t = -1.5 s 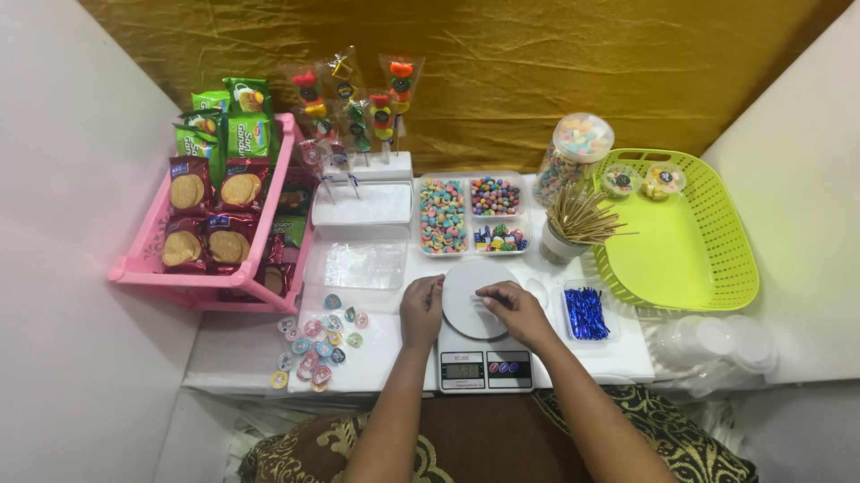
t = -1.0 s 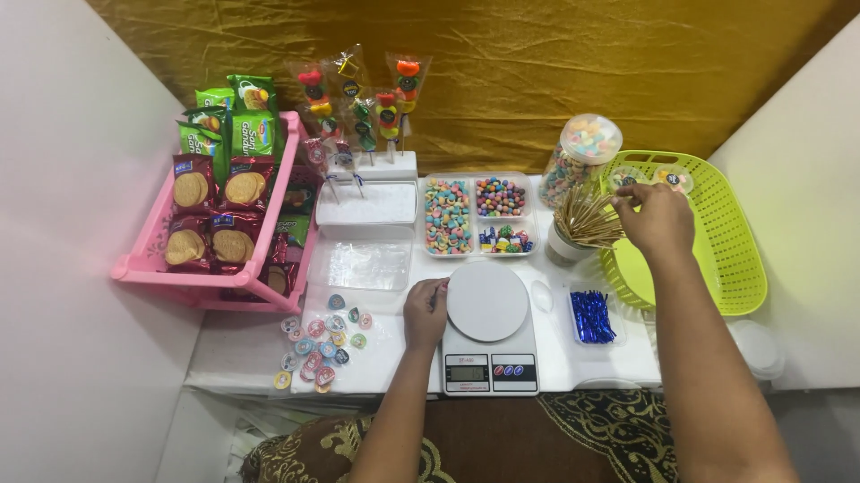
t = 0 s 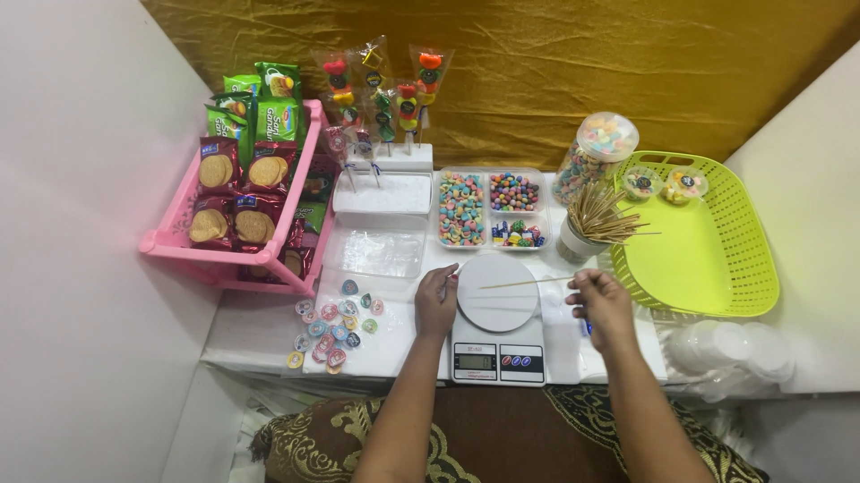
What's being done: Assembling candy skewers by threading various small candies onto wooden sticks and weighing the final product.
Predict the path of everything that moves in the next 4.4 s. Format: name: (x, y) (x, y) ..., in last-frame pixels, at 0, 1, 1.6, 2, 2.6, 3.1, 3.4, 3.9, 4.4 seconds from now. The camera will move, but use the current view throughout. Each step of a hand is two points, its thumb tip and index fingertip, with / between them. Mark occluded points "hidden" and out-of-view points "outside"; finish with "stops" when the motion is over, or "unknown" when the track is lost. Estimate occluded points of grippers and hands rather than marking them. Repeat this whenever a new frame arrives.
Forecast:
wooden skewer: (528, 282) (508, 298) (509, 300) (512, 300) (513, 300) (519, 301) (516, 297) (514, 296) (504, 297)
blue wrapped candy: hidden hidden hidden hidden (489, 269) (479, 288) (476, 288) (476, 290) (481, 294)
left hand: (453, 273)/(456, 266) (467, 278)/(461, 266) (521, 224)/(525, 226) (523, 232)/(525, 231) (484, 275)/(491, 264) (476, 295)/(482, 279) (473, 293)/(478, 280) (475, 293)/(479, 280) (481, 299)/(483, 286)
right hand: (583, 276)/(580, 277) (537, 302)/(536, 299) (536, 304)/(534, 301) (536, 305)/(533, 301) (538, 304)/(535, 300) (551, 304)/(547, 302) (554, 304)/(549, 301) (542, 300)/(542, 297) (536, 302)/(533, 298)

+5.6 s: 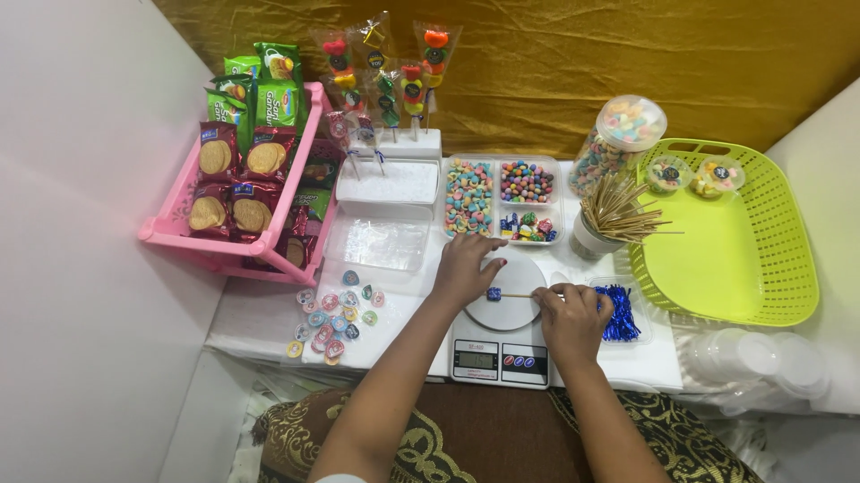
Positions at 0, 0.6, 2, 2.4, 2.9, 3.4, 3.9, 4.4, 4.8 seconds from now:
wooden skewer: (512, 295) (514, 296) (512, 295) (519, 298) (528, 297) (532, 293) (529, 293) (521, 292) (514, 292)
blue wrapped candy: (493, 294) (496, 294) (493, 293) (500, 295) (510, 294) (515, 290) (514, 290) (505, 291) (498, 289)
red wrapped candy: hidden hidden (512, 227) (481, 281) (480, 284) (481, 286) stops
left hand: (501, 261)/(505, 244) (534, 217)/(537, 220) (516, 237)/(517, 224) (479, 283)/(476, 272) (484, 294)/(485, 272) (477, 290)/(483, 275) (478, 290)/(483, 277) (481, 292)/(485, 280) (484, 294)/(486, 279)
right hand: (542, 298)/(540, 295) (543, 299)/(539, 294) (542, 300)/(539, 295) (550, 302)/(548, 303) (561, 299)/(558, 298) (568, 299)/(563, 295) (564, 297)/(561, 294) (554, 299)/(550, 295) (544, 299)/(542, 294)

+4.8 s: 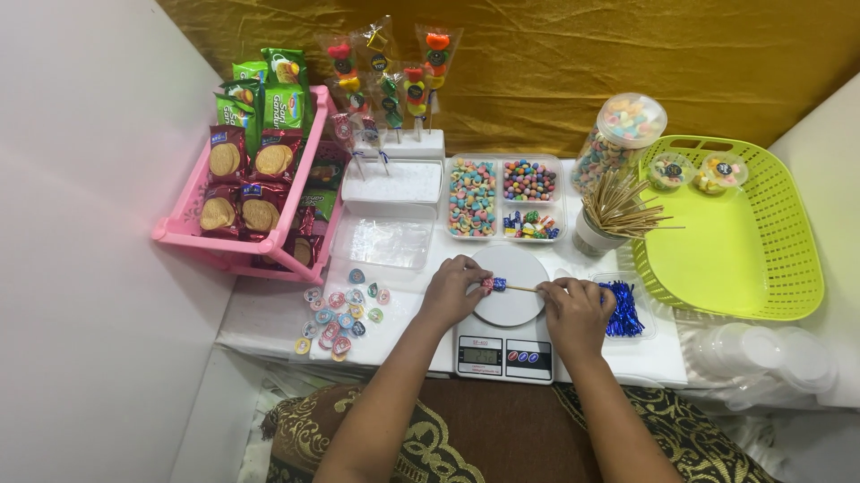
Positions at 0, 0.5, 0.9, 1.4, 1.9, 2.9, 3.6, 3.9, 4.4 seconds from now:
green wrapped candy: hidden hidden hidden hidden hidden hidden hidden (507, 239) (474, 278)
left hand: (486, 290)/(488, 274) (487, 294)/(488, 273) (487, 293)/(490, 279) (484, 295)/(487, 270) (500, 253)/(505, 239) (538, 237)/(545, 231) (543, 221)/(542, 216) (507, 227)/(507, 226) (478, 289)/(478, 269)

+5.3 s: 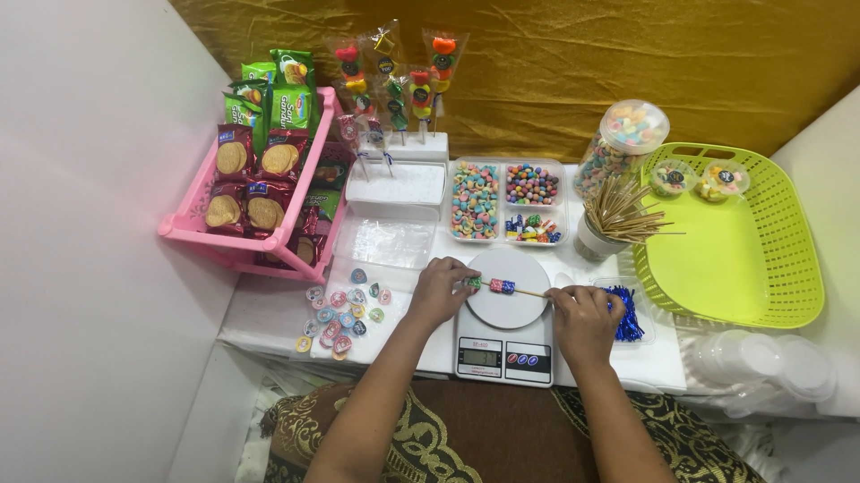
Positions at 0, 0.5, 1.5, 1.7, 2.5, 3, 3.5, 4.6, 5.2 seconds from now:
left hand: (471, 288)/(476, 276) (472, 289)/(477, 278) (478, 296)/(479, 269) (476, 298)/(474, 265) (474, 315)/(463, 281) (492, 319)/(461, 279) (491, 316)/(463, 275) (485, 310)/(466, 273) (476, 304)/(465, 280)
right hand: (556, 298)/(552, 296) (555, 300)/(549, 296) (548, 298)/(543, 293) (550, 300)/(540, 289) (527, 307)/(536, 278) (510, 355)/(541, 287) (517, 355)/(556, 291) (514, 356)/(551, 284) (520, 352)/(553, 284)

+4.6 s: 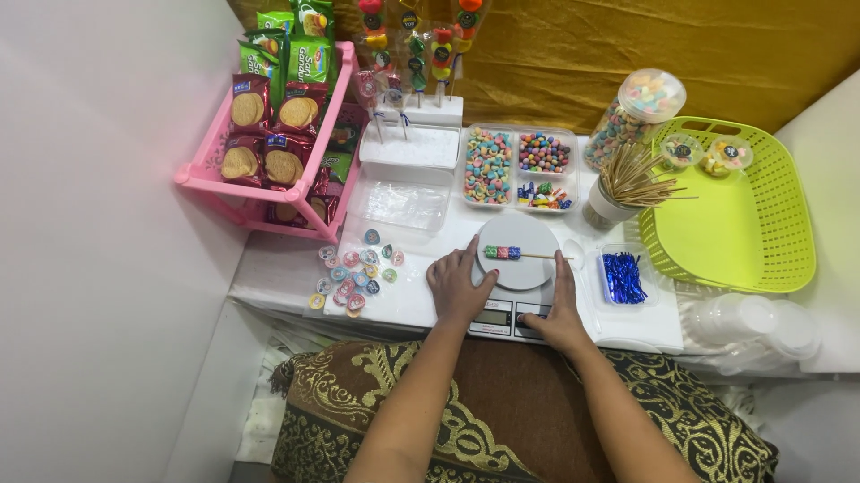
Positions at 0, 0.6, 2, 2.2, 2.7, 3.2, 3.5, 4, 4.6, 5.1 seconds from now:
wooden skewer: (527, 255) (527, 255) (527, 255) (527, 255) (527, 255) (527, 255) (527, 255) (523, 253) (531, 256) (551, 251)
blue wrapped candy: (515, 252) (515, 252) (515, 252) (515, 252) (515, 252) (515, 252) (515, 252) (512, 252) (522, 250) (542, 243)
red wrapped candy: (503, 252) (503, 252) (503, 252) (503, 252) (503, 252) (503, 252) (503, 252) (501, 251) (512, 245) (533, 235)
green wrapped candy: (490, 251) (490, 251) (490, 251) (490, 251) (490, 251) (490, 251) (490, 251) (489, 251) (501, 239) (524, 229)
clear plastic bag: hidden hidden (505, 250) (531, 291) (529, 276) (516, 277) (510, 278) (490, 257) (479, 250) (486, 248)
left hand: (493, 274)/(475, 239) (485, 269)/(474, 246) (500, 258)/(512, 252) (529, 310)/(530, 308) (513, 301)/(524, 288) (511, 271)/(507, 274) (501, 273)/(499, 277) (479, 260)/(479, 264) (476, 257)/(470, 258) (490, 270)/(493, 259)
right hand: (521, 318)/(559, 250) (527, 314)/(561, 249) (549, 279)/(553, 259) (551, 271)/(538, 264) (541, 275)/(544, 268) (532, 281)/(534, 274) (523, 291)/(528, 271) (538, 270)/(535, 254) (559, 268)/(557, 268) (579, 267)/(575, 267)

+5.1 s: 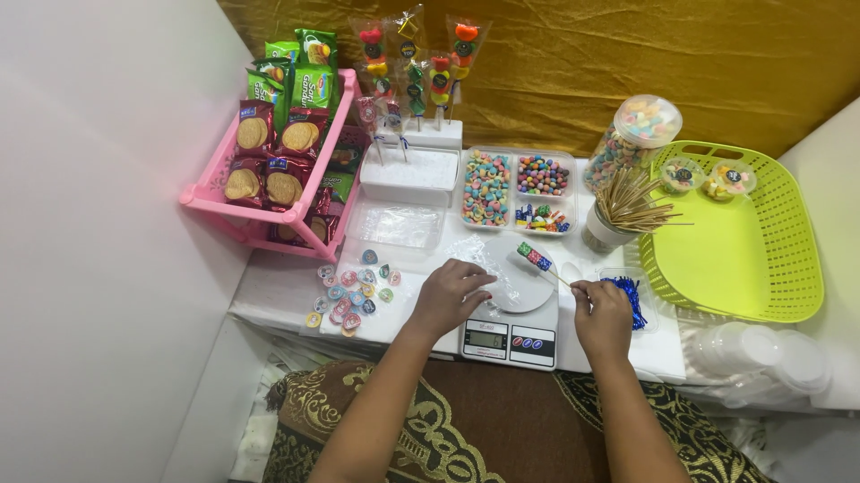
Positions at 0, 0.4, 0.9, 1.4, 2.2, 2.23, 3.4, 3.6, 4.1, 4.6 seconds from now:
wooden skewer: (552, 272) (557, 275) (555, 283) (544, 288) (538, 286) (537, 286) (511, 284) (512, 284) (501, 278) (498, 277)
blue wrapped candy: (543, 264) (548, 268) (544, 278) (534, 284) (525, 282) (525, 282) (500, 280) (499, 281) (489, 270) (489, 265)
red wrapped candy: (533, 256) (537, 261) (533, 273) (522, 280) (515, 280) (514, 280) (488, 277) (488, 279) (479, 265) (481, 255)
green wrapped candy: (524, 250) (525, 254) (521, 268) (514, 271) (503, 277) (502, 277) (476, 275) (475, 276) (468, 260) (474, 244)
clear plastic bag: (484, 268) (510, 267) (509, 269) (510, 275) (492, 274) (492, 274) (507, 282) (507, 283) (497, 278) (495, 275)
left hand: (488, 290)/(491, 280) (496, 281)/(499, 272) (492, 263)/(492, 258) (513, 276)/(514, 272) (465, 278)/(451, 257) (466, 279)/(451, 258) (485, 284)/(471, 261) (487, 283)/(473, 261) (488, 273)/(472, 248) (498, 273)/(480, 249)
right hand: (580, 290)/(576, 289) (584, 290)/(580, 289) (585, 297)/(580, 294) (575, 298)/(570, 296) (584, 299)/(578, 296) (582, 299)/(577, 295) (556, 298)/(552, 294) (558, 299)/(552, 294) (533, 305)/(531, 299) (517, 311)/(516, 304)

